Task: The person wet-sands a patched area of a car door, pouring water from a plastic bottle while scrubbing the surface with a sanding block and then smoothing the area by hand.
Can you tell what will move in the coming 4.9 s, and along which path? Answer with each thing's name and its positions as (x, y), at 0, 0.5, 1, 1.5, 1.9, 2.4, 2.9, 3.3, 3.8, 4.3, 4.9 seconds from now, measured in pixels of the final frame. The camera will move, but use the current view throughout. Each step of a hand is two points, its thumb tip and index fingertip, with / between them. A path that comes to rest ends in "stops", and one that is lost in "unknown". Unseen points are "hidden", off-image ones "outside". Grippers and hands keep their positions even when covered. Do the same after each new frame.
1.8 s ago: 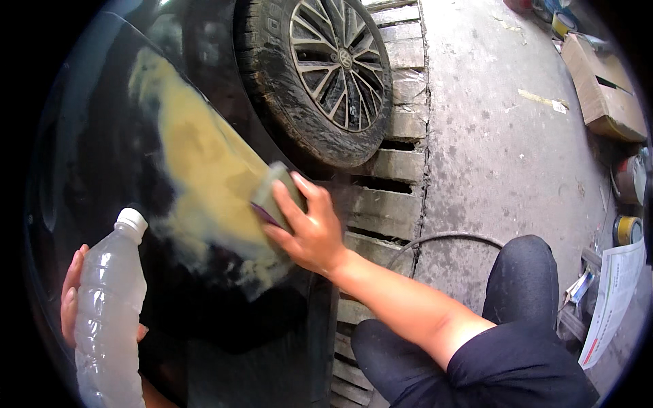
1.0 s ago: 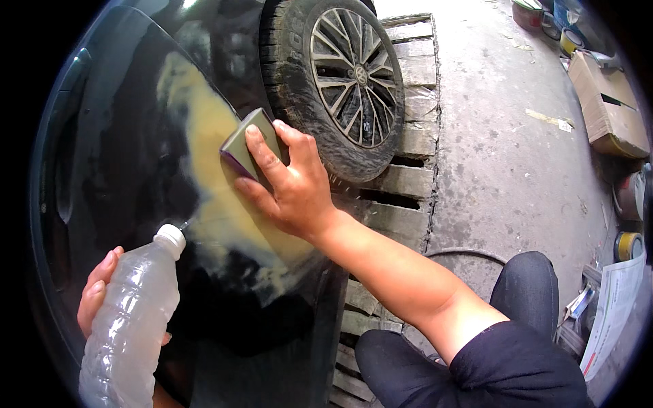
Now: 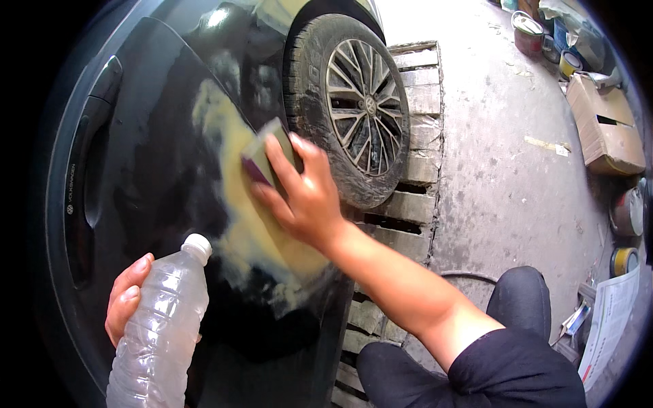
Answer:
clear plastic water bottle: (160, 326) (170, 317) (157, 326) (162, 318) (162, 316) (160, 321) (162, 320) (161, 321) (159, 322) (166, 321) (168, 321)
sanding block with purple sandpaper: (270, 157) (287, 172) (267, 171) (370, 266) (296, 257) (334, 290) (279, 258) (262, 237) (338, 285) (294, 225) (302, 258)
left hand: (195, 344)/(129, 285) (203, 337)/(142, 280) (191, 333)/(128, 296) (200, 327)/(137, 279) (196, 330)/(136, 274) (197, 339)/(138, 271) (200, 334)/(139, 271) (203, 331)/(140, 271) (199, 334)/(138, 273) (211, 335)/(143, 274) (211, 334)/(145, 279)
right hand: (259, 187)/(271, 140) (279, 203)/(287, 159) (258, 205)/(269, 157) (359, 279)/(381, 249) (284, 287)/(304, 225) (322, 301)/(340, 256) (269, 290)/(288, 213) (254, 270)/(270, 196) (328, 301)/(342, 254) (284, 252)/(311, 196) (289, 275)/(314, 225)

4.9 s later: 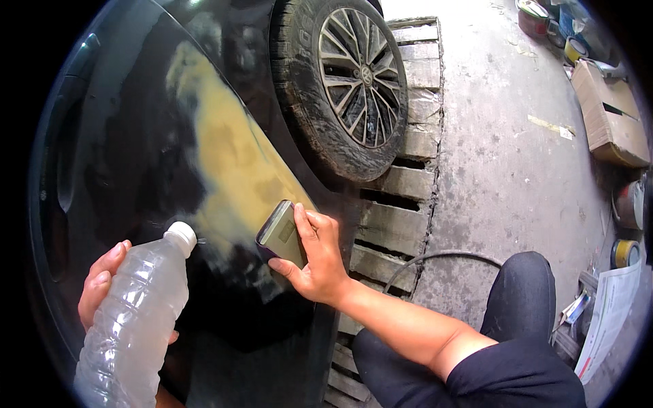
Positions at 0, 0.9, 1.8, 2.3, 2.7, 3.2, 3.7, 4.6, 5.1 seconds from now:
sanding block with purple sandpaper: (285, 236) (273, 183) (260, 234) (244, 175) (245, 168) (227, 111) (220, 152) (239, 164) (278, 237)
left hand: (183, 328)/(104, 268) (179, 318)/(108, 269) (185, 320)/(106, 271) (183, 314)/(107, 272) (186, 316)/(105, 271) (184, 317)/(103, 267) (183, 310)/(101, 269) (180, 322)/(94, 270) (179, 310)/(97, 271)
right hand: (271, 255)/(297, 197) (261, 216)/(291, 152) (255, 266)/(267, 199) (236, 210)/(258, 134) (236, 200)/(265, 126) (219, 148)/(255, 69) (217, 189)/(234, 107) (236, 200)/(257, 124) (270, 262)/(283, 198)

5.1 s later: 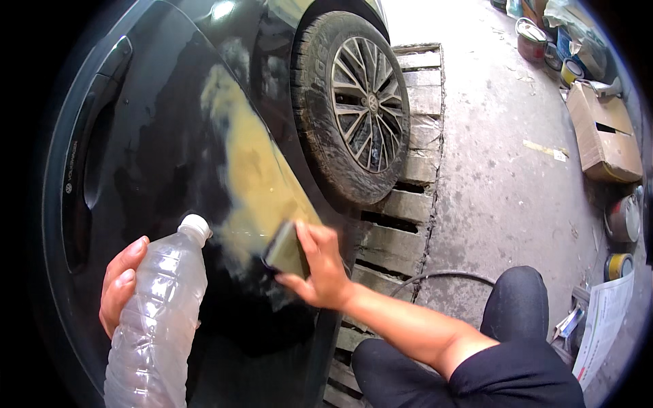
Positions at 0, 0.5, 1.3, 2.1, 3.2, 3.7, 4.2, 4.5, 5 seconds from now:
sanding block with purple sandpaper: (288, 252) (319, 225) (267, 160) (322, 241) (327, 250) (321, 253) (323, 244) (308, 228) (283, 184)
left hand: (198, 312)/(127, 268) (198, 316)/(132, 266) (155, 309)/(122, 262) (194, 314)/(127, 273) (180, 316)/(128, 273) (191, 315)/(130, 270) (203, 318)/(137, 263) (186, 325)/(132, 274) (199, 321)/(136, 270)
right hand: (278, 275)/(295, 217) (307, 250)/(332, 199) (258, 186)/(287, 127) (313, 261)/(334, 220) (315, 269)/(338, 227) (309, 269)/(334, 229) (312, 263)/(337, 222) (300, 251)/(320, 204) (275, 210)/(299, 154)

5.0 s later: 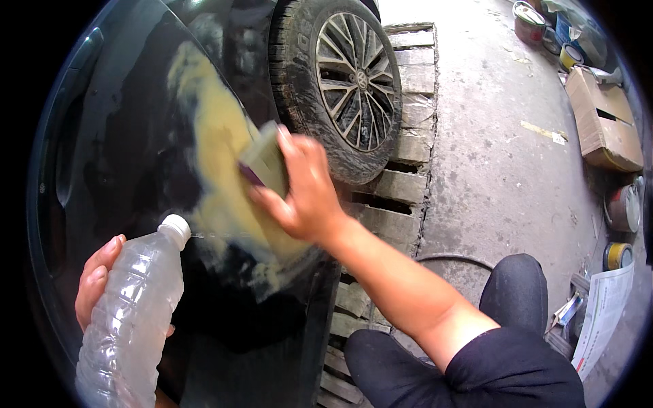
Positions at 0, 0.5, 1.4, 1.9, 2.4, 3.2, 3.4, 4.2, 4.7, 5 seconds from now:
clear plastic water bottle: (131, 311) (131, 317) (201, 405) outside outside outside outside outside outside outside
sanding block with purple sandpaper: (265, 163) (356, 287) outside outside outside outside outside outside outside outside
left hand: (176, 318)/(102, 266) (179, 324)/(104, 262) (164, 246)/(160, 155) (251, 222)/(269, 156) (210, 148)/(212, 70) (238, 293)/(246, 227) (214, 230)/(218, 153) (292, 293)/(308, 251) (203, 145)/(214, 73) (274, 219)/(287, 177)
right hand: (257, 192)/(282, 130) (347, 281)/(363, 259) (249, 376)/(181, 344) outside/(190, 335) outside/(132, 333) outside/(229, 404) outside/(194, 403) outside/(267, 399) outside/(192, 394) outside/(234, 390)

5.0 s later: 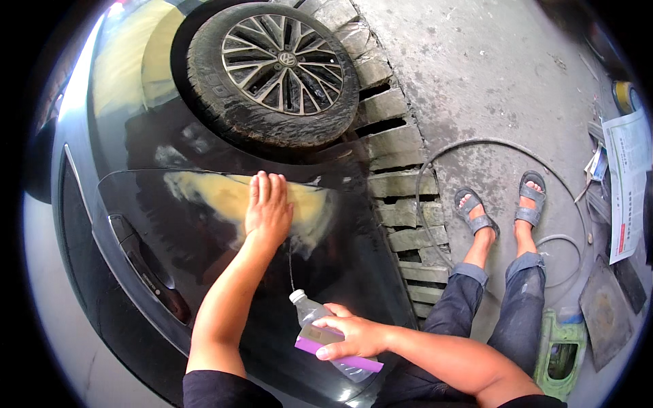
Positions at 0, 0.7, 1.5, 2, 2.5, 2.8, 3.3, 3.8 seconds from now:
clear plastic water bottle: (332, 337) (344, 325) (316, 349) (323, 343) (372, 329) (372, 326) (395, 325) (405, 323)
sanding block with purple sandpaper: (337, 349) (350, 335) (325, 357) (330, 355) (372, 335) (371, 332) (389, 330) (401, 329)
left hand: (290, 205)/(280, 176) (330, 228)/(324, 192) (293, 250)/(277, 212) (292, 227)/(276, 188) (357, 254)/(355, 224) (354, 225)/(349, 194) (371, 235)/(369, 209) (392, 289)/(392, 267)
right hand: (319, 355)/(315, 324) (331, 337)/(329, 310) (303, 364)/(293, 334) (311, 361)/(306, 331) (353, 331)/(360, 313) (354, 332)/(359, 311) (372, 329)/(381, 312) (384, 329)/(391, 310)

